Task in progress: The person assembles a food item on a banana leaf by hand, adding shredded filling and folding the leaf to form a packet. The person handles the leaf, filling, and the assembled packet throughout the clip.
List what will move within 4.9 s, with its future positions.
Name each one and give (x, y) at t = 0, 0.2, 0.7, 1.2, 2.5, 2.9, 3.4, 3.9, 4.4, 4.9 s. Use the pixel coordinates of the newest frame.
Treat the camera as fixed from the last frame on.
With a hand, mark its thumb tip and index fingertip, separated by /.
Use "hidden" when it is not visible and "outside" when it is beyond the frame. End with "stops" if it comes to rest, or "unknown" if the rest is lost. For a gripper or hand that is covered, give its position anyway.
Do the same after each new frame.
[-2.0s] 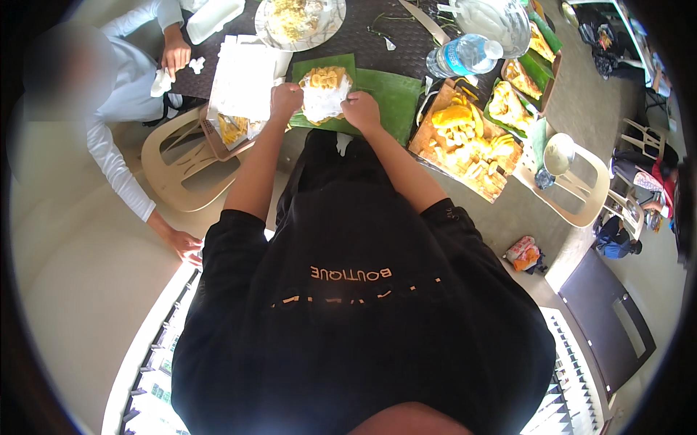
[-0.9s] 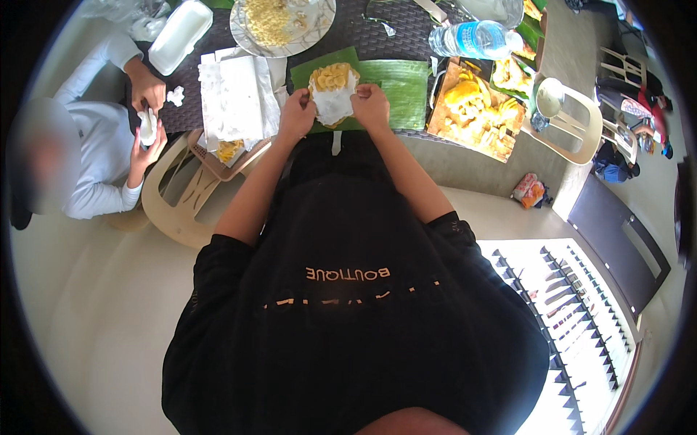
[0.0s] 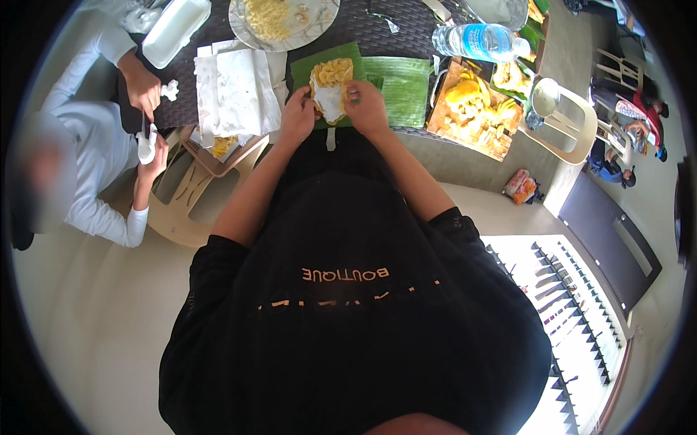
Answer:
left hand: (309, 100)/(310, 89) (309, 101)/(311, 88) (316, 104)/(308, 90) (321, 104)/(309, 88) (333, 100)/(317, 84) (337, 102)/(322, 84) unknown
right hand: (348, 101)/(347, 86) (345, 100)/(346, 85) (339, 100)/(342, 86) (338, 99)/(339, 86) (334, 91)/(340, 82) stops

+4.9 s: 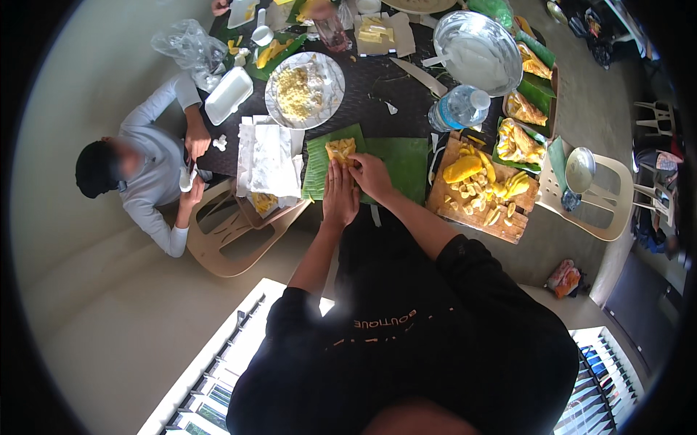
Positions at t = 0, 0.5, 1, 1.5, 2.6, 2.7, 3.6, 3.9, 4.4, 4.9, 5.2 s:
filled yellow crepe: (341, 156) (341, 154) (341, 157) (340, 161) (340, 160) (340, 159) (345, 163) (345, 164) stops
left hand: (356, 187)/(343, 164) (360, 187)/(343, 164) (357, 193)/(341, 169) (334, 186)/(320, 171) (341, 178)/(332, 169) (341, 179)/(331, 169) (334, 156)/(332, 151) (336, 162)/(335, 156) (305, 146)/(305, 139) (249, 39)/(253, 37) (251, 38)/(252, 39)
right hand: (351, 168)/(351, 157) (350, 169)/(349, 158) (353, 168)/(354, 158) (355, 171)/(355, 160) (350, 175)/(351, 169) (350, 174)/(351, 168) (349, 164)/(356, 154) (349, 166)/(359, 156) (353, 170)/(364, 158) (361, 179)/(371, 167) (357, 178)/(369, 166)

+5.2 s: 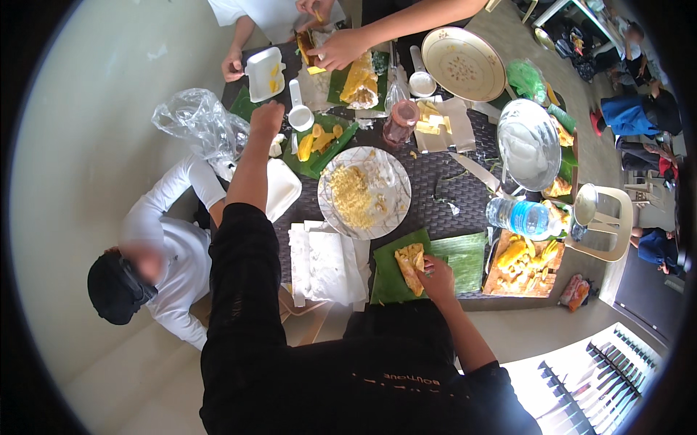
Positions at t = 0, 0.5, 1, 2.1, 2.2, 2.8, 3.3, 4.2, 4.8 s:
thin banana leaf strip: hidden (275, 155) (415, 295) (417, 261) stops
left hand: (276, 113)/(277, 113) (287, 161)/(279, 158) (412, 299)/(410, 295) (391, 261)/(386, 260) (391, 261)/(387, 261) (396, 260)/(388, 262) (397, 261)/(392, 262) (396, 261)/(396, 261) (401, 272)/(405, 266)
right hand: (417, 272)/(426, 258) (418, 268)/(424, 252) (418, 299)/(415, 294) (430, 256)/(431, 259) (430, 257)/(430, 259) (423, 259)/(424, 260) (416, 260)/(418, 260) (421, 259)/(420, 262) (416, 257)/(410, 261)

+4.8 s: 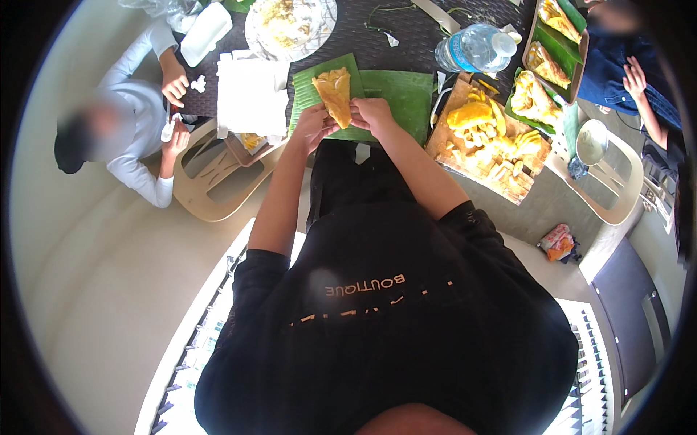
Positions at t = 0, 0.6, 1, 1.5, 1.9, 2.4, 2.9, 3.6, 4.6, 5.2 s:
thin banana leaf strip: (352, 107) (352, 108) (352, 101) (339, 98) (338, 99) (338, 100) (339, 102) (338, 104) (291, 126) (303, 121)
left hand: (331, 111)/(339, 107) (333, 119)/(332, 117) (322, 113)/(320, 113) (327, 106)/(320, 99) (333, 107)/(329, 98) (334, 107)/(335, 102) (336, 108)/(336, 105) (331, 107)/(330, 101) (283, 127)/(280, 123) (297, 123)/(294, 115)
right hand: (353, 100)/(348, 104) (352, 99)/(347, 107) (356, 100)/(358, 104) (352, 99)/(355, 93) (347, 102)/(350, 95) (345, 102)/(347, 97) (342, 104)/(346, 100) (344, 105)/(346, 98) (300, 135)/(297, 118) (312, 125)/(312, 120)

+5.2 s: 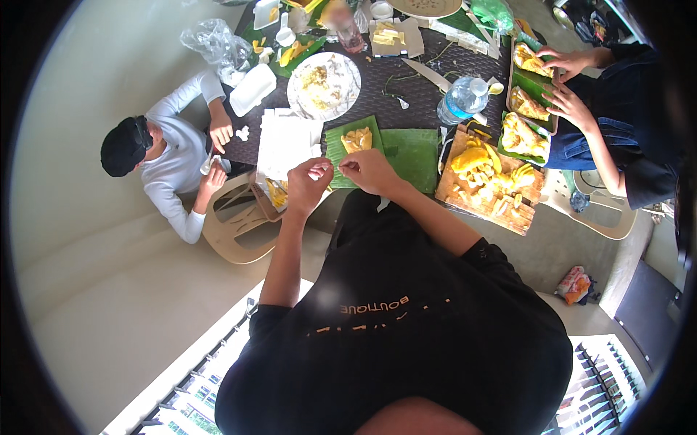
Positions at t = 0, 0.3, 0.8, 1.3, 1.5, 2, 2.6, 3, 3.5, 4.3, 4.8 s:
thin banana leaf strip: (334, 166) (337, 174) (349, 169) (389, 117) hidden hidden hidden hidden hidden hidden hidden
thin banana leaf strip: hidden hidden hidden hidden hidden hidden (270, 51) (324, 115) (392, 153) (387, 154) (384, 154)
left hand: (330, 168)/(327, 162) (331, 176)/(330, 168) (344, 169)/(344, 164) (323, 124)/(326, 121) (280, 75)/(283, 74) (271, 36)/(264, 39) (253, 44)/(253, 45) (306, 108)/(305, 103) (368, 173)/(365, 166) (352, 155)/(354, 158) (357, 154)/(356, 158)
right hand: (342, 169)/(342, 167) (344, 178)/(344, 175) (355, 174)/(356, 172) (388, 121)/(390, 117) (401, 105)/(408, 98) (392, 130)/(400, 119) (366, 96)/(370, 91) (353, 123)/(344, 134) (403, 164)/(402, 164) (403, 155)/(404, 154) (397, 153)/(394, 154)

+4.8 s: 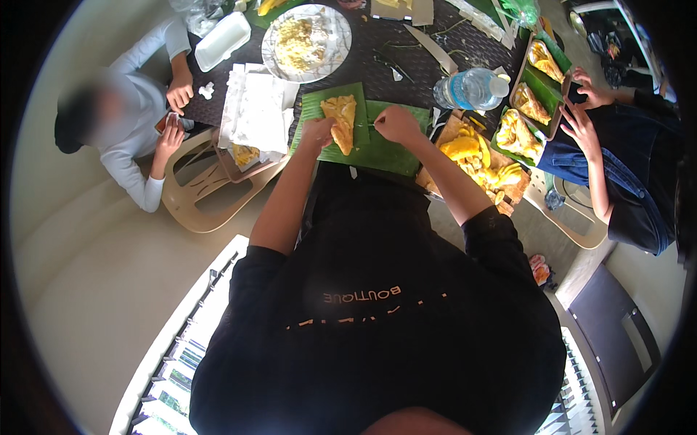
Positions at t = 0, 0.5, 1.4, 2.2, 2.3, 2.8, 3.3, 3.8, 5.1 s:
left hand: (334, 120)/(333, 124) (338, 120)/(336, 122) (341, 118)/(342, 119) (339, 118)/(342, 120) (339, 118)/(341, 120) (335, 124)/(342, 122) (346, 132)/(350, 130) (354, 134)/(359, 135) (361, 135)/(364, 131)
right hand: (379, 125)/(376, 125) (378, 122)/(373, 120) (374, 131)/(370, 125) (368, 121)/(364, 116) (365, 122)/(362, 117) (361, 123)/(359, 114) (359, 125)/(361, 110) (367, 123)/(364, 109) (374, 121)/(370, 112)

